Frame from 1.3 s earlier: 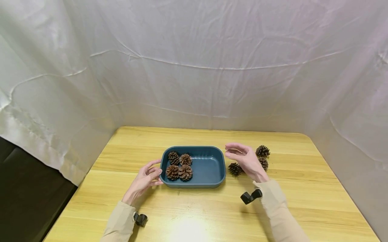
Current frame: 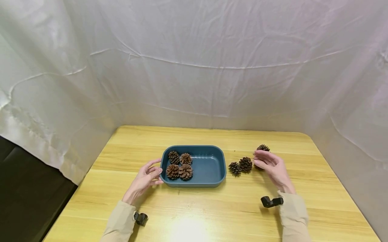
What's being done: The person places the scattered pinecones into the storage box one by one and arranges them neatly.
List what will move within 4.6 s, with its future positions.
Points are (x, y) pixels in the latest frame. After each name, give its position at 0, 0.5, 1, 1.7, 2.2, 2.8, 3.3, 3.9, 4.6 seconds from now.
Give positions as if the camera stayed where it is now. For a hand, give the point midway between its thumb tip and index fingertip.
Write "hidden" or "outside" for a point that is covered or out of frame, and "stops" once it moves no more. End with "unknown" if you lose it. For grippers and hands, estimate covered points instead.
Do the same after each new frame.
dark brown pinecone: (246, 165) (246, 165) (246, 165) (246, 162) (245, 161) (245, 160) (245, 156) stops
right hand: (256, 158) (257, 161) (248, 166) (240, 172) (240, 173) (236, 174) (235, 175) (236, 175) (236, 170)

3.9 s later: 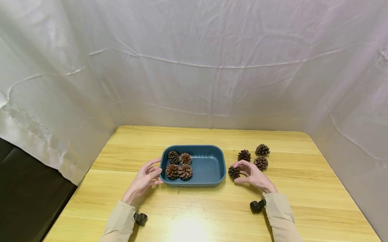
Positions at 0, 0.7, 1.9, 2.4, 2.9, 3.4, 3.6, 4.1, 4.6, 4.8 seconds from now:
small brown pinecone: (234, 172) (236, 171) (237, 167) (238, 166) (237, 162) (238, 158) (237, 157) (235, 155) (229, 153) (227, 152)
right hand: (236, 175) (235, 170) (237, 163) (236, 164) (236, 160) (237, 156) (236, 155) (235, 153) (229, 150) (228, 149)

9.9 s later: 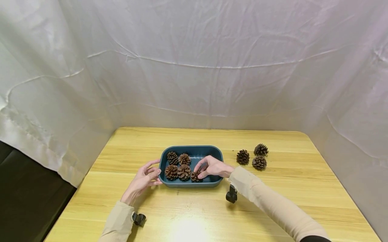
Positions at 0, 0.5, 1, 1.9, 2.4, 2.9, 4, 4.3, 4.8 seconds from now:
right hand: (197, 176) (197, 177) (197, 177) (197, 175) (197, 172) (198, 170) (206, 164) (211, 164) (222, 162)

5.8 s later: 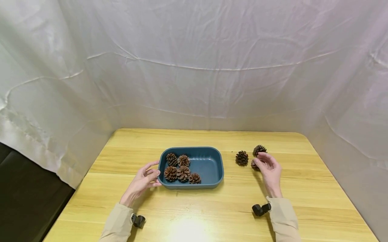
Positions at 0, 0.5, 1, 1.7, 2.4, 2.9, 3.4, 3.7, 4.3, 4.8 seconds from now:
squat brown pinecone: (256, 165) (256, 165) (256, 165) (259, 163) (259, 163) (259, 160) (256, 155) (255, 151) (250, 143) (244, 137)
right hand: (257, 157) (262, 156) (260, 157) (259, 159) (259, 159) (260, 155) (260, 151) (259, 148) (253, 139) (247, 134)

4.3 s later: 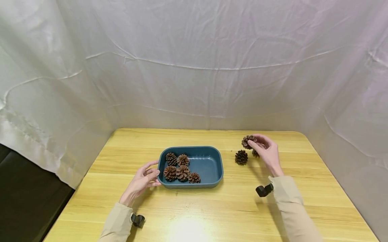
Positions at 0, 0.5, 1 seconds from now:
squat brown pinecone: (249, 142) (243, 137) hidden
right hand: (252, 139) (246, 133) unknown

